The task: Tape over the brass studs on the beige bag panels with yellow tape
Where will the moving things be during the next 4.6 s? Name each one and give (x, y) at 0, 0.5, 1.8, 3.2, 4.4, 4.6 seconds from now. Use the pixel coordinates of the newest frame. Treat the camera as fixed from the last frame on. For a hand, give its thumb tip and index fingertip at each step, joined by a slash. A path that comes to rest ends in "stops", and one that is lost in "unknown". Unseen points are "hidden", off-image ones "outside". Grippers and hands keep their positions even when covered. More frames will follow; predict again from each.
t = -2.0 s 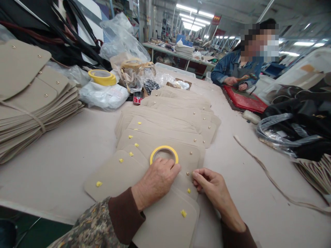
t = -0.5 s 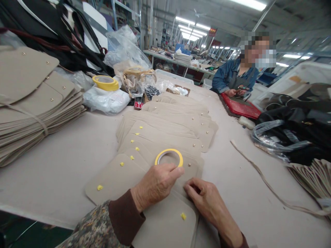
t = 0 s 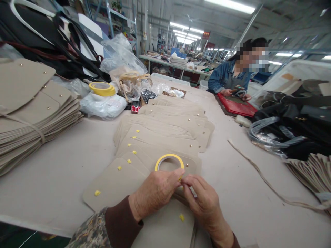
yellow tape roll: (170, 167) (168, 167) (162, 164) (168, 169) (166, 159) (166, 160)
small piece of yellow tape: hidden (184, 176) (186, 166) (186, 172) hidden hidden
small piece of yellow tape: hidden hidden hidden hidden (194, 174) (189, 179)
left hand: (180, 183)/(185, 173) (177, 182)/(178, 186) (170, 177)/(172, 180) (178, 182)/(180, 183) (176, 171)/(176, 175) (174, 173)/(175, 176)
right hand: (188, 184)/(181, 185) (186, 176)/(185, 182) (190, 169)/(188, 168) (187, 183)/(182, 185) (195, 177)/(195, 182) (194, 183)/(194, 190)

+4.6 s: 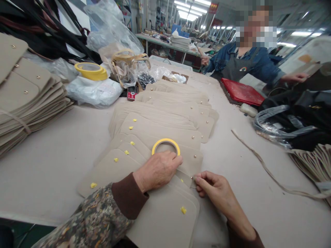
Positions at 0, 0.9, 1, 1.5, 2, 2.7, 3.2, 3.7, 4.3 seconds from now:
yellow tape roll: (166, 152) (165, 155) (165, 154) (169, 150) (173, 158) (175, 158) (171, 155) (169, 155) (169, 151)
small piece of yellow tape: (192, 177) (190, 180) (190, 184) (190, 184) (190, 184) (190, 184) (190, 184) (190, 184) hidden
small piece of yellow tape: hidden hidden hidden hidden hidden (192, 170) (194, 164) (191, 164) hidden
left hand: (174, 165)/(175, 168) (173, 169)/(174, 171) (174, 169)/(174, 171) (177, 167)/(179, 169) (185, 175)/(191, 162) (186, 174)/(184, 177) (181, 172)/(180, 174) (178, 171)/(178, 174) (178, 165)/(181, 168)
right hand: (195, 176)/(195, 181) (195, 178)/(198, 178) (197, 182)/(197, 185) (193, 181)/(191, 186) (193, 177)/(187, 173) (193, 168)/(191, 173) (195, 164)/(193, 168) (196, 164)/(197, 165) (191, 166)/(192, 174)

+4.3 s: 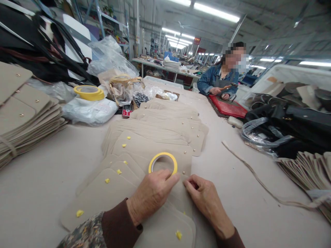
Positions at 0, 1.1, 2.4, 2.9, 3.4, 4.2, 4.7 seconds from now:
yellow tape roll: (163, 167) (160, 167) (161, 160) (160, 163) (162, 163) (162, 164) (159, 160)
small piece of yellow tape: hidden (177, 179) (182, 174) (182, 180) (182, 186) stops
small piece of yellow tape: hidden hidden hidden hidden hidden (179, 174) (184, 164)
left hand: (172, 182)/(175, 185) (175, 181)/(172, 186) (169, 173)/(169, 176) (169, 175)/(169, 180) (173, 178)/(179, 164) (173, 178)/(173, 184) (168, 173)/(169, 176)
right hand: (186, 182)/(187, 191) (184, 182)/(178, 186) (186, 173)/(188, 174) (184, 175)/(182, 177) (186, 180)/(182, 176) (181, 174)/(180, 179) (184, 165)/(183, 169)

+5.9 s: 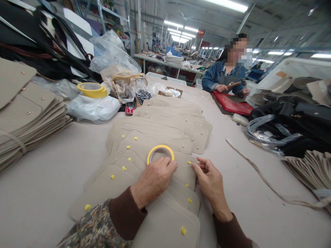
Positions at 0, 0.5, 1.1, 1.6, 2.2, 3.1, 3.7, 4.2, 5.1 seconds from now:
yellow tape roll: (161, 158) (158, 155) (159, 157) (155, 160) (161, 161) (165, 168) (164, 171) (163, 171) (169, 171)
small piece of yellow tape: hidden hidden hidden hidden hidden (184, 176) (180, 197) (180, 198) (180, 203)
left hand: (172, 168)/(172, 172) (169, 166)/(169, 169) (169, 171)/(168, 173) (167, 171)/(167, 174) (172, 174)/(178, 163) (175, 181)/(174, 186) (174, 189)/(173, 190) (175, 188)/(173, 189) (180, 187)/(186, 176)
right hand: (194, 164)/(196, 160) (189, 172)/(188, 184) (178, 185)/(178, 183) (180, 173)/(182, 166) (184, 175)/(179, 170) (184, 177)/(185, 182) (183, 197)/(185, 206) (184, 197)/(184, 194) (189, 191)/(185, 185)

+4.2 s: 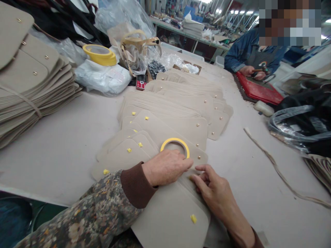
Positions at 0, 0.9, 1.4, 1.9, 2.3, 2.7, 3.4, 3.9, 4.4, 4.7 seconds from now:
yellow tape roll: (175, 151) (183, 151) (181, 150) (179, 147) (178, 147) (175, 146) (178, 143) (180, 145) (179, 143) (177, 139)
small piece of yellow tape: hidden hidden (224, 167) (220, 163) (207, 159) (201, 178) stops
left hand: (186, 168)/(184, 168) (194, 168)/(202, 158) (191, 165)/(190, 169) (188, 163)/(188, 166) (186, 163)/(186, 166) (183, 161)/(184, 164) (189, 158)/(199, 150) (190, 161)/(193, 161) (192, 159)/(190, 162) (187, 155)/(186, 157)
right hand: (194, 177)/(194, 174) (203, 172)/(199, 167) (202, 170)/(197, 171) (204, 161)/(203, 166) (200, 162)/(198, 167) (203, 163)/(202, 166) (200, 168)/(197, 173) (198, 161)/(192, 163) (197, 156)/(196, 160) (201, 154)/(199, 156)

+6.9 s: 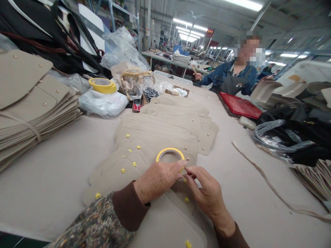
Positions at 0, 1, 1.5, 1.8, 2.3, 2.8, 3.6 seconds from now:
yellow tape roll: (171, 161) (167, 156) stops
left hand: (183, 174)/(187, 164) (176, 170)/(177, 173) (173, 169)/(175, 171) stops
right hand: (190, 177)/(186, 173) (191, 161)/(190, 164) (189, 159)/(188, 161) (192, 161)/(194, 162) (191, 159)/(190, 159) (190, 159)/(191, 166) (189, 160)/(187, 162)

